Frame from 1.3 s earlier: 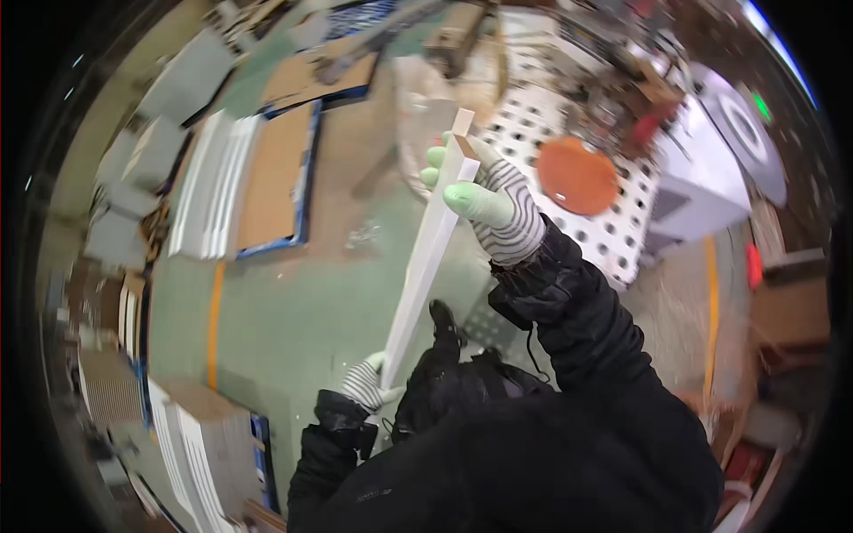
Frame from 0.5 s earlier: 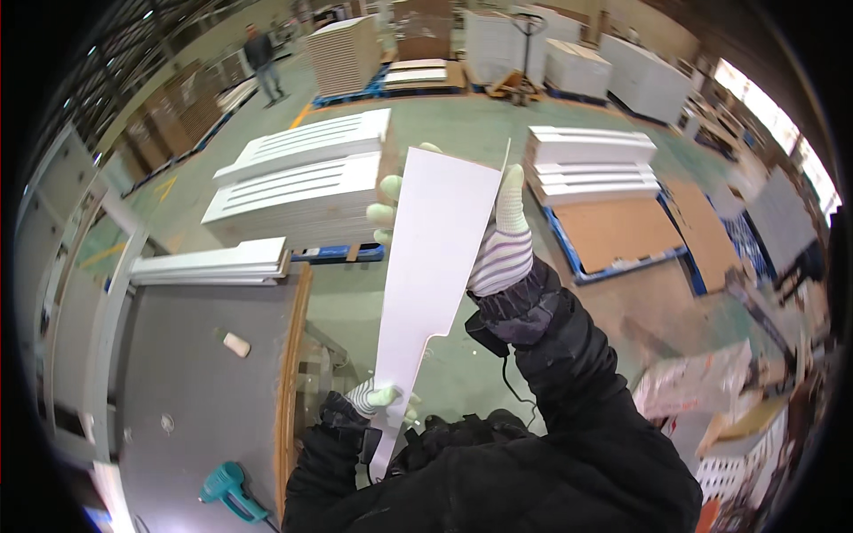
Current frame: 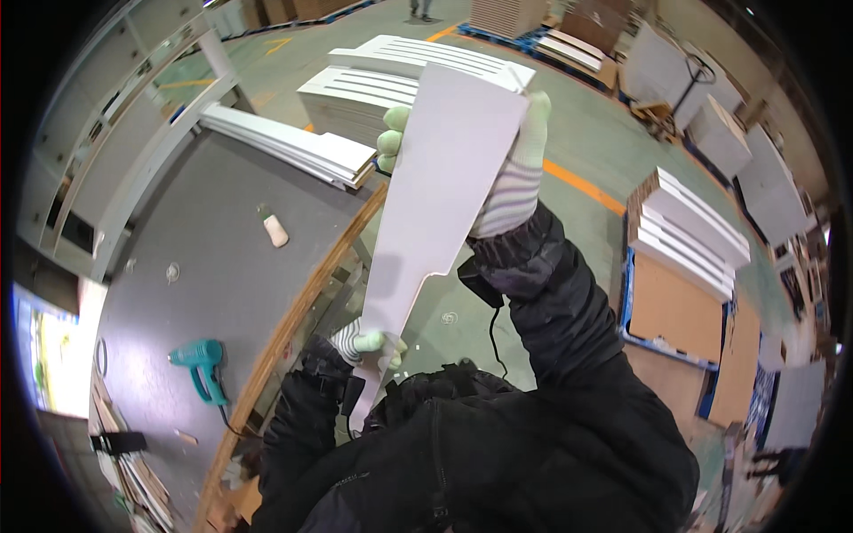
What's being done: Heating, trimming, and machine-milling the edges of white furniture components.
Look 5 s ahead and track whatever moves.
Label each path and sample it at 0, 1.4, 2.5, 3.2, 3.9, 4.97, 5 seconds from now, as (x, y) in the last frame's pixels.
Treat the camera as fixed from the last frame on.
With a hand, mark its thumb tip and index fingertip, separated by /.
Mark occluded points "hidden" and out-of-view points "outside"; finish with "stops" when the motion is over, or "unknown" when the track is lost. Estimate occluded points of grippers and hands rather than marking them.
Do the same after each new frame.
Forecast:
long white notched board: (395, 286) (200, 319) (219, 300) (248, 304) (234, 296) (230, 332) (233, 338)
teal heat gun: (201, 362) (201, 362) (201, 362) (201, 362) (204, 364) (295, 309) (292, 314)
left hand: (377, 339)/(399, 348) (181, 338)/(230, 284) (263, 296)/(279, 263) (318, 291)/(328, 290) (232, 388)/(212, 377) (345, 419)/(303, 425) (348, 427)/(305, 432)
right hand: (536, 96)/(406, 106) (408, 304)/(402, 273) (414, 312)/(416, 251) (406, 329)/(410, 290) (342, 367)/(339, 322) (321, 296)/(325, 304) (316, 299)/(321, 308)

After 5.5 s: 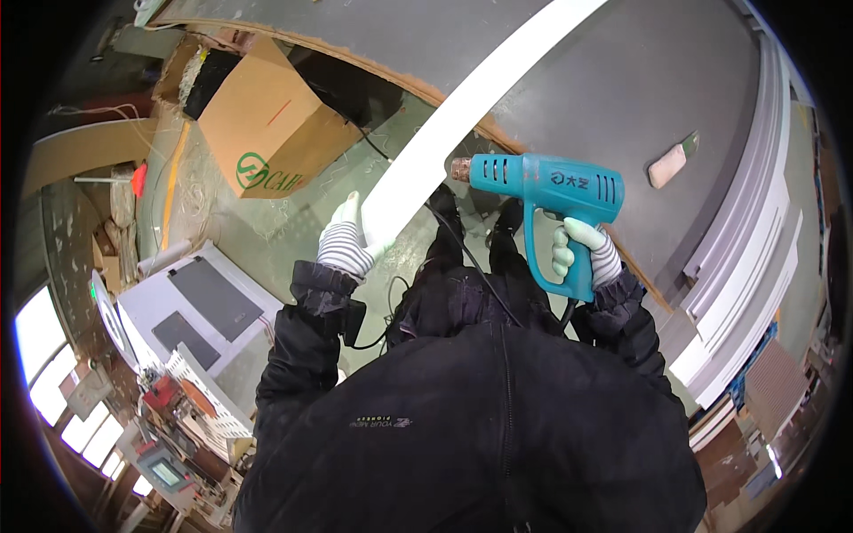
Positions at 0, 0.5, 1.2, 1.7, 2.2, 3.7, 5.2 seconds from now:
long white notched board: (490, 80) (493, 70) (491, 70) (488, 63) (497, 61) (547, 57) (624, 93)
teal heat gun: (560, 196) (555, 179) (558, 179) (568, 178) (612, 183) (550, 376) (476, 32)
knife with pale handle: (673, 160) (673, 160) (673, 160) (673, 160) (673, 160) hidden (687, 146)
left hand: (387, 242)/(351, 195) (394, 202)/(364, 176) (395, 187)/(372, 167) (424, 174)/(390, 152) (437, 180)/(410, 165) (471, 217)/(474, 158) (468, 21)/outside
right hand: (568, 222)/(557, 229) (570, 204)/(548, 200) (567, 203)/(556, 205) (577, 203)/(563, 201) (615, 210)/(597, 203) (532, 391)/(523, 383) (654, 144)/(678, 153)

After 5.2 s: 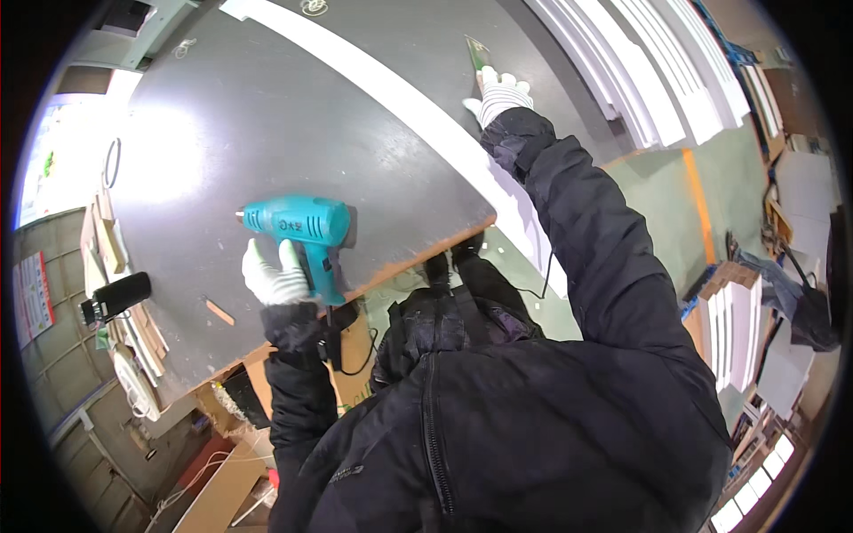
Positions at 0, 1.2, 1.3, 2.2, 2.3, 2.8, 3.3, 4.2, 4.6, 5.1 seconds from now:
long white notched board: (407, 104) (397, 121) (399, 123) (402, 103) (394, 99) (575, 53) (547, 202) (382, 153) stops
teal heat gun: (304, 229) (300, 246) stops
knife with pale handle: (482, 67) (528, 338) (526, 332) (525, 307) (567, 297) (589, 334) (578, 364) (557, 334) (532, 327) (542, 309)
left hand: (291, 243)/(263, 240) (515, 250)/(546, 228) (515, 250)/(546, 228) (535, 282)/(565, 216) (484, 180)/(431, 125) outside (481, 185)/(490, 156) (499, 259)/(517, 234) (498, 265)/(523, 242) (504, 261)/(530, 237)
right hand: (472, 93)/(489, 66) (544, 312)/(535, 294) (538, 307)/(528, 290) (539, 266)/(543, 245) (552, 281)/(552, 257) (592, 310)/(587, 317) (577, 343)/(577, 346) (568, 306)/(547, 287) (540, 293)/(528, 284) (541, 287)/(538, 275)

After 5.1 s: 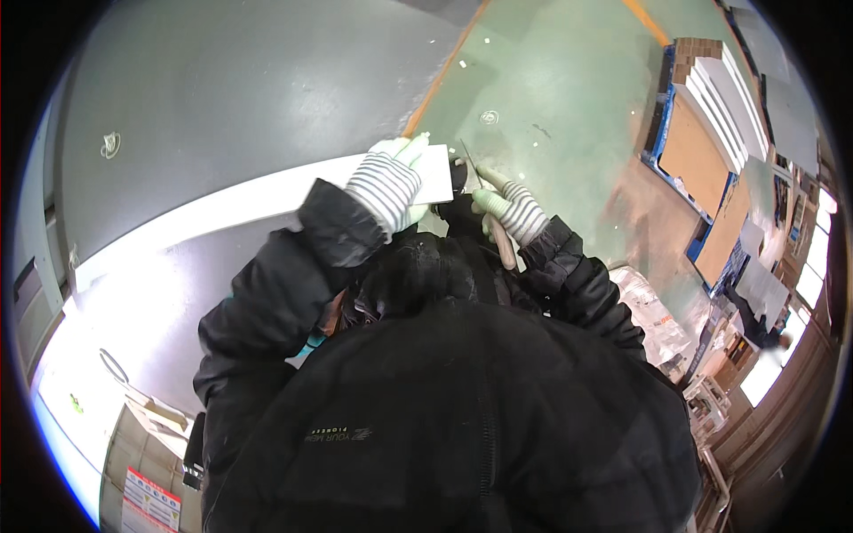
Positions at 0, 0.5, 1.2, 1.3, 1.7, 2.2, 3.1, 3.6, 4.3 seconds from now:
long white notched board: (240, 204) (245, 158) (253, 184) (273, 183) (269, 192) (234, 209) (187, 229) (217, 220) (322, 252)
knife with pale handle: (493, 216) (532, 150) (506, 122) (502, 129) (484, 123) (368, 106) (314, 124) (310, 93) (481, 151)
left hand: (420, 198)/(430, 159) (518, 139)/(515, 144) (417, 161)/(421, 156) (424, 163)/(423, 159) (432, 161)/(421, 157) (446, 157)/(437, 152) (383, 165)/(368, 180) (457, 171)/(452, 194) (461, 187)/(453, 179)
right hand: (479, 195)/(476, 177) (538, 179)/(536, 130) (527, 138)/(502, 106) (519, 144)/(495, 115) (501, 136)/(477, 110) (382, 112)/(352, 96) (333, 124)/(308, 115) (318, 110)/(302, 89) (420, 188)/(407, 166)

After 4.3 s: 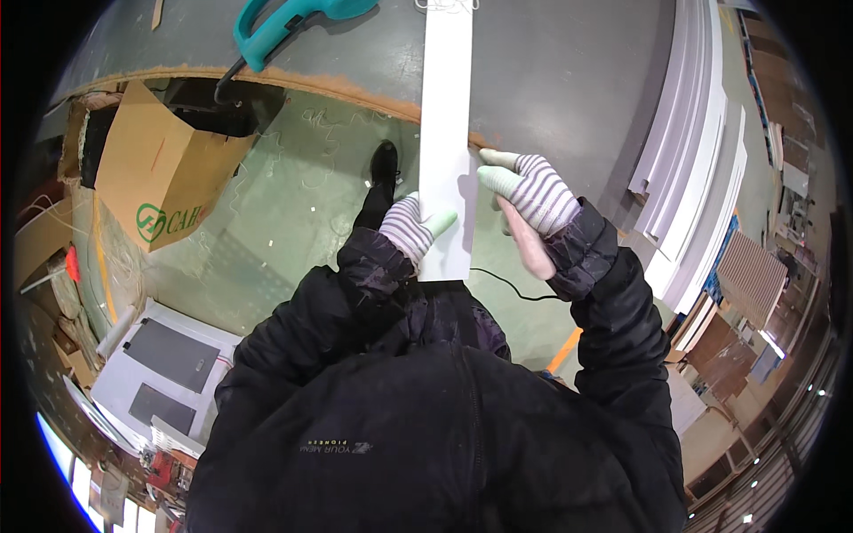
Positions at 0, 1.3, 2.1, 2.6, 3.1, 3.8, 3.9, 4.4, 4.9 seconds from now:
long white notched board: (448, 67) (466, 77) (489, 76) (546, 113) (519, 64) (551, 3) outside outside (525, 123)
knife with pale handle: (520, 229) (477, 258) (526, 289) (606, 224) (559, 256) (544, 42) outside outside (545, 166)
left hand: (452, 213)/(449, 204) (452, 208)/(450, 196) (460, 166)/(464, 171) (490, 247)/(490, 232) (498, 57)/(503, 25) (504, 80)/(505, 53) (505, 78)/(506, 55) (474, 81)/(484, 63) (459, 23)/outside
right hand: (483, 174)/(482, 160) (470, 201)/(478, 181) (518, 306)/(531, 270) (573, 229)/(597, 195) (543, 274)/(558, 251) (534, 66)/(538, 52) outside (482, 3)/outside (534, 188)/(548, 162)

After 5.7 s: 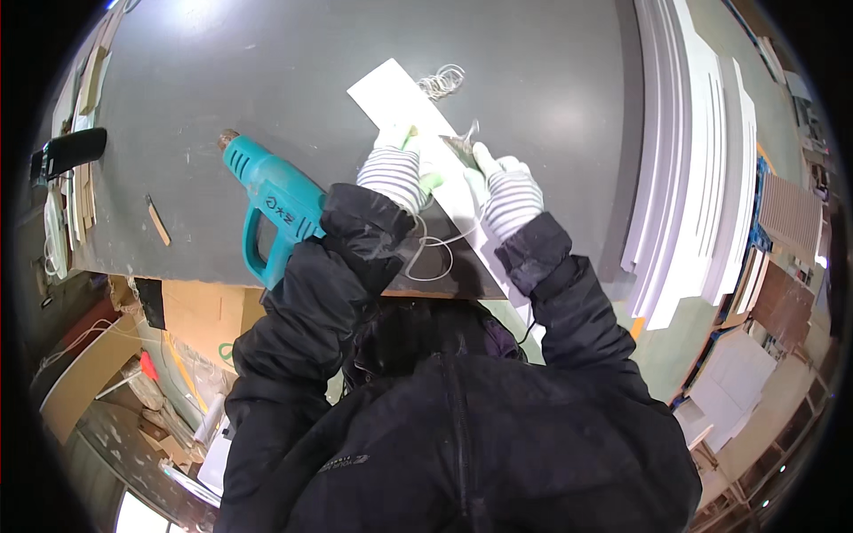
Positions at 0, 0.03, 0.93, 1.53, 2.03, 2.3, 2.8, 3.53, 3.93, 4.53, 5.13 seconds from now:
long white notched board: (493, 253) (490, 247) (500, 261) (678, 355) (563, 517) (563, 432) (425, 162) (395, 155) (409, 182) (405, 183) (395, 174)
knife with pale handle: (468, 155) (462, 146) (571, 118) (571, 118) (571, 118) (571, 118) (571, 118) (578, 241) (506, 352) (492, 325) (495, 243)
curled white edge trimmings: (429, 253) (429, 253) (445, 239) hidden hidden hidden hidden hidden hidden hidden hidden
left hand: (430, 178)/(409, 129) (432, 178)/(411, 130) (427, 172)/(414, 129) (290, 321)/(289, 316) (480, 410)/(480, 380) (482, 327)/(512, 302) (457, 254)/(458, 195) (467, 298)/(458, 269) (459, 304)/(455, 285) (430, 279)/(406, 220) (435, 287)/(414, 228)
right hand: (470, 181)/(476, 155) (466, 168)/(472, 143) (523, 312)/(559, 278) (588, 369)/(619, 354) (642, 524)/(665, 503) (628, 479)/(639, 457) (486, 345)/(482, 334) (562, 263)/(590, 225) (500, 371)/(516, 344) (489, 344)/(500, 319) (507, 262)/(500, 228)

